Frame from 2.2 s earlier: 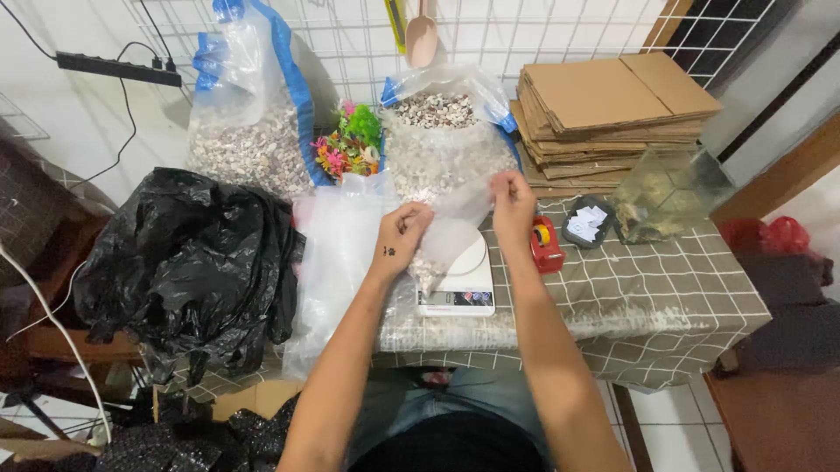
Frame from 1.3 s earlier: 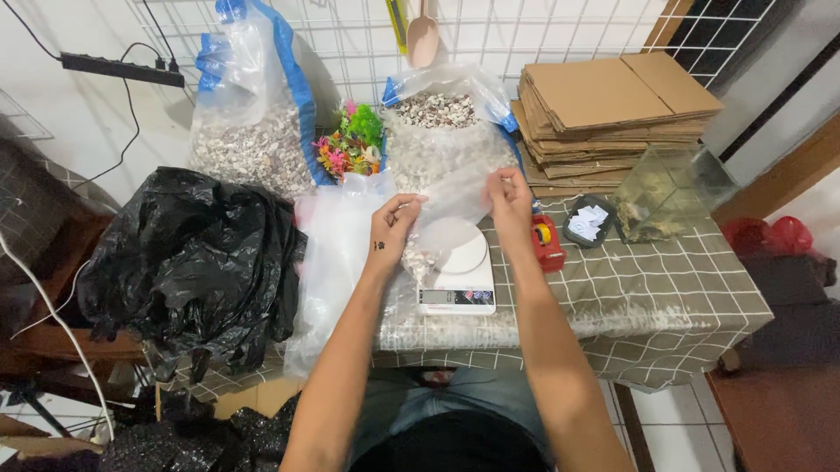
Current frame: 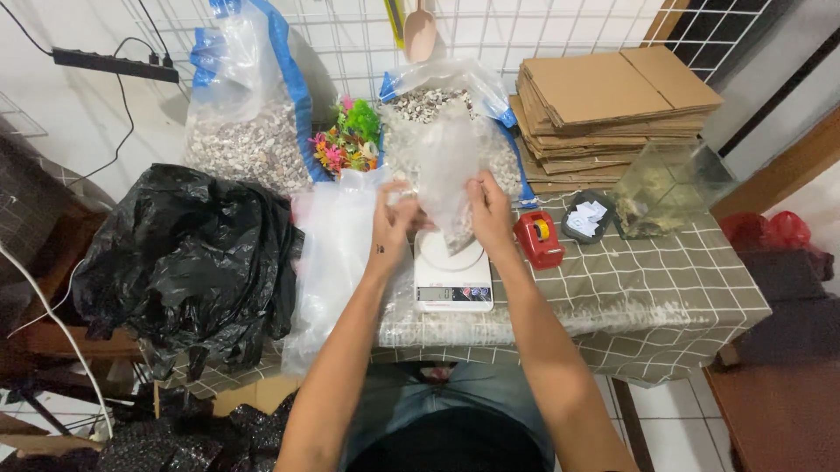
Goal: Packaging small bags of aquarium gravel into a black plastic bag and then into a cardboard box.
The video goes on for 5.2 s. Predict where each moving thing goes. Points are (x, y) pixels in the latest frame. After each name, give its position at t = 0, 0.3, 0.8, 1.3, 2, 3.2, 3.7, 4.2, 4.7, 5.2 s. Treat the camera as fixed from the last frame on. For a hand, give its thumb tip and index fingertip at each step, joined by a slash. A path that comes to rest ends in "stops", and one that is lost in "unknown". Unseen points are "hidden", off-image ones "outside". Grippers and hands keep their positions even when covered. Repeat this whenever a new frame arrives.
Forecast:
small clear bag of gravel: (450, 197) (450, 214) (444, 217) (444, 227) (446, 227) (448, 220) (459, 188) (441, 189) (458, 186) (454, 197)
left hand: (414, 202)/(406, 185) (401, 201)/(400, 169) (363, 201)/(367, 214) (390, 185)/(392, 179) (373, 184)/(363, 167) (367, 182)/(380, 199) (428, 207)/(425, 187) (432, 209)/(428, 204) (430, 231)/(436, 186) (433, 222)/(449, 206)
right hand: (470, 187)/(464, 195) (458, 196)/(455, 200) (471, 190)/(466, 199) (456, 201)/(455, 209) (453, 208)/(458, 209) (460, 199)/(457, 209) (493, 181)/(485, 185) (455, 194)/(463, 177) (476, 181)/(484, 160) (465, 184)/(467, 168)

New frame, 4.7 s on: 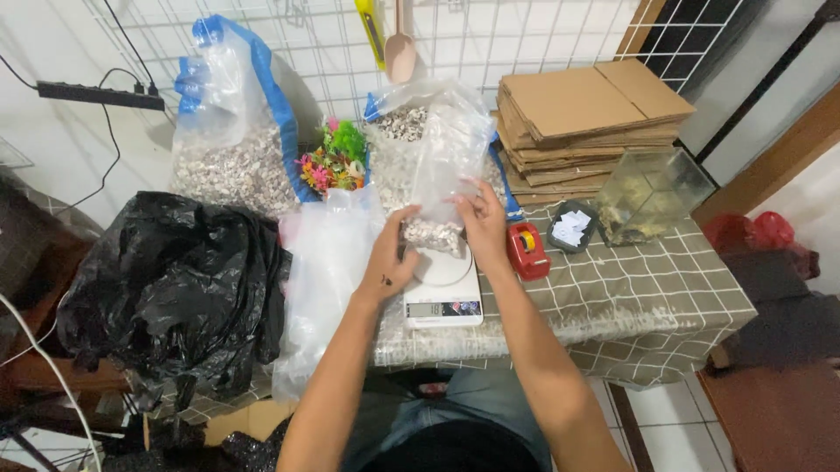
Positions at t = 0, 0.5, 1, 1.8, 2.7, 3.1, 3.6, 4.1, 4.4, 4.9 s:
small clear bag of gravel: (440, 203) (437, 214) (429, 216) (412, 221) (428, 225) (432, 226) (425, 225) (425, 228) (428, 230) (432, 237)
left hand: (414, 249)/(418, 205) (417, 240)/(432, 224) (416, 226)/(423, 208) (383, 211)/(386, 240) (414, 228)/(397, 195) (417, 231)/(419, 219) (411, 221)/(401, 233) (411, 225)/(408, 209) (417, 239)/(409, 197) (420, 233)/(416, 210)
right hand: (458, 198)/(465, 177) (447, 201)/(448, 186) (437, 221)/(444, 183) (427, 233)/(428, 193) (439, 226)/(443, 195) (441, 212)/(443, 204) (446, 208)/(438, 203) (442, 206)/(434, 209) (452, 203)/(444, 205) (449, 205)/(445, 205)

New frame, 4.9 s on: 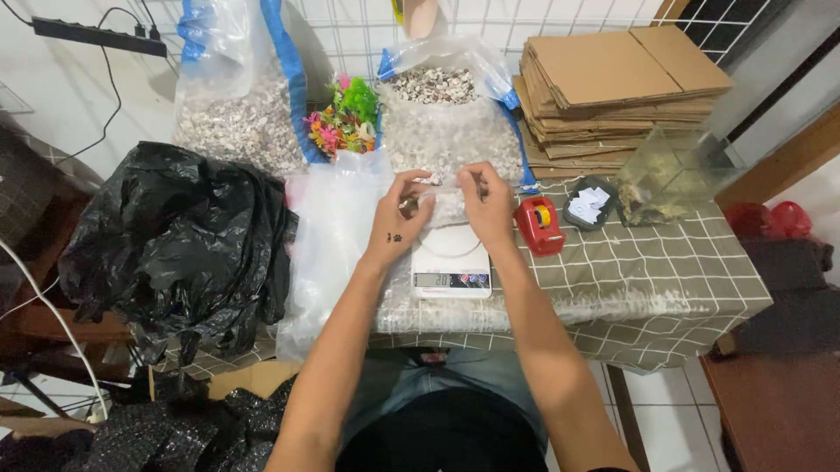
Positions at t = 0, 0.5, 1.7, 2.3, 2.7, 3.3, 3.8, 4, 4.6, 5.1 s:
black plastic bag: (178, 240) (178, 240) (178, 240) (178, 240) (162, 233) (211, 216) (227, 219) (224, 204) (409, 166) (455, 188)
left hand: (432, 201)/(430, 176) (418, 185)/(428, 185) (399, 157)/(414, 159) (252, 234)/(255, 226) (224, 269)/(189, 248) (132, 218)/(101, 204) (196, 245)/(144, 220) (214, 243)/(187, 230) (263, 235)/(272, 210) (435, 199)/(444, 179)
right hand: (464, 173)/(460, 173) (438, 208)/(444, 183) (453, 179)/(457, 188) (326, 237)/(314, 224) (198, 245)/(169, 220) (266, 203)/(263, 198) (242, 250)/(235, 236) (253, 217)/(243, 203) (463, 163)/(447, 150) (452, 201)/(460, 173)

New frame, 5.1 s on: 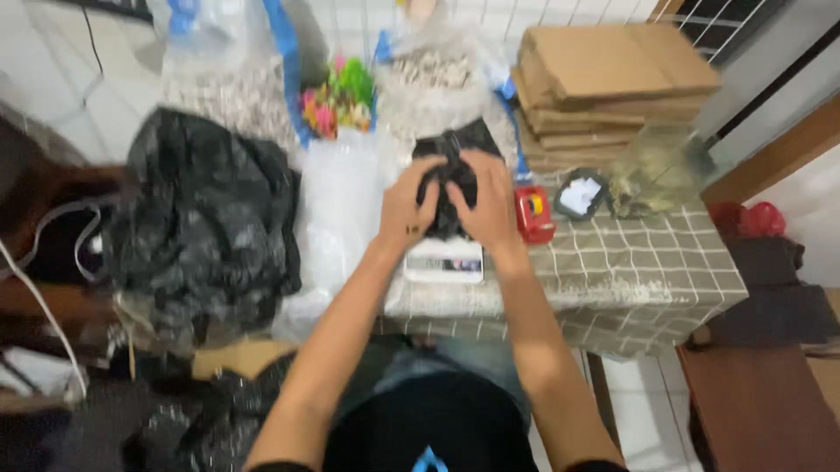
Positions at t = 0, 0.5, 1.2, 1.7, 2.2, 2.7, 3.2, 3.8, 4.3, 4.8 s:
black plastic bag: (453, 170) (437, 165) (444, 153) (454, 164) (447, 167) (453, 168) (446, 163) (465, 184) (417, 188) (448, 183)
left hand: (433, 180)/(443, 160) (419, 171)/(430, 150) (436, 182)/(442, 159) (414, 163)/(421, 162) (444, 186)/(425, 147) (400, 167)/(394, 146) (394, 161)/(386, 155) (430, 180)/(444, 170) (383, 153)/(392, 149) (419, 165)/(410, 139)
right hand: (450, 183)/(460, 154) (446, 162)/(450, 160) (483, 162)/(479, 146) (498, 161)/(503, 153) (471, 168)/(477, 155) (508, 168)/(523, 154) (473, 162)/(509, 127) (516, 158)/(509, 159) (446, 178)/(450, 169) (494, 162)/(500, 147)

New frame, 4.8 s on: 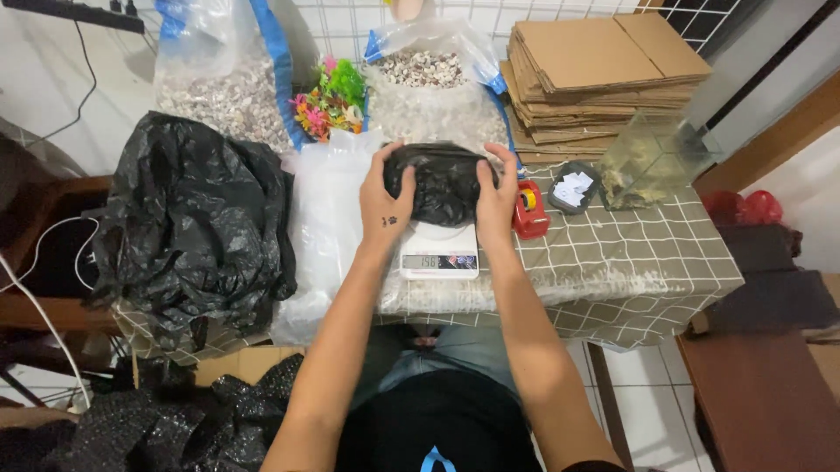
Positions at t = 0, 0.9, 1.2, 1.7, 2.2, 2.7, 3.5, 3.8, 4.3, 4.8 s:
small clear bag of gravel: (440, 194) (440, 194) (440, 194) (440, 194) (440, 194) (440, 194) (440, 194) (440, 194) (440, 194) (463, 195)
black plastic bag: (440, 184) (430, 186) (429, 186) (430, 180) (422, 178) (417, 179) (422, 180) (409, 193) (376, 177) (397, 189)
left hand: (410, 166)/(400, 141) (409, 180)/(392, 137) (375, 175)/(401, 160) (376, 170)/(391, 166) (409, 184)/(391, 136) (379, 184)/(396, 194) (390, 175)/(391, 184) (371, 192)/(397, 179) (344, 203)/(322, 158) (367, 210)/(347, 165)
right hand: (484, 161)/(489, 146) (453, 175)/(459, 150) (472, 165)/(475, 150) (462, 186)/(488, 154) (453, 180)/(486, 147) (465, 184)/(462, 161) (471, 190)/(439, 185) (449, 203)/(423, 186) (467, 169)/(459, 165) (445, 208)/(453, 182)

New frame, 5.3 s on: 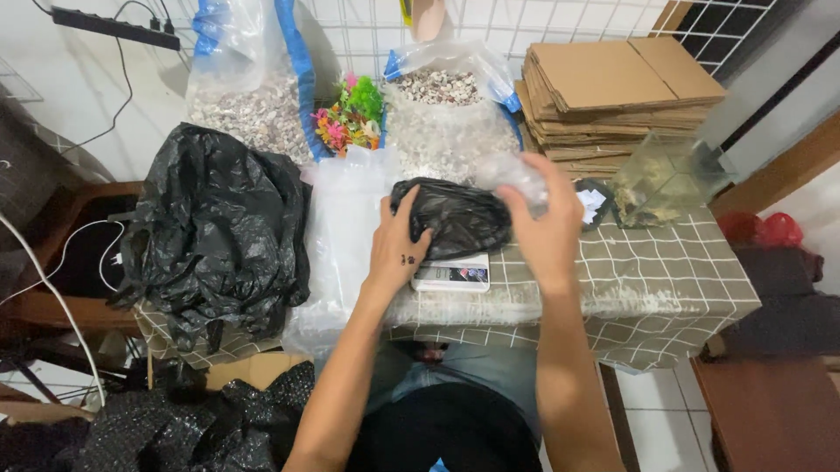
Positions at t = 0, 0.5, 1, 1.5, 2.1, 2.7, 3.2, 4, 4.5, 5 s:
small clear bag of gravel: (509, 177) (441, 215) (439, 220) (431, 219) (450, 222) (438, 221) hidden hidden hidden hidden
black plastic bag: (453, 218) (447, 244) (449, 244) (436, 244) (474, 228) (470, 212) (452, 193) (454, 184) (468, 176) (467, 186)
left hand: (430, 232)/(417, 186) (425, 233)/(421, 190) (415, 225)/(422, 186) (415, 230)/(412, 190) (447, 228)/(447, 214) (446, 223)/(443, 217) (431, 224)/(440, 216) (386, 138)/(415, 129) (444, 198)/(378, 145) (449, 206)/(453, 191)
right hand: (498, 189)/(522, 159) (440, 216)/(444, 208) (437, 237)/(440, 211) (444, 231)/(431, 217) (491, 230)/(494, 190) (474, 229)/(473, 209) (446, 224)/(456, 201) (462, 199)/(472, 180) (507, 193)/(508, 179) (483, 174)/(501, 158)

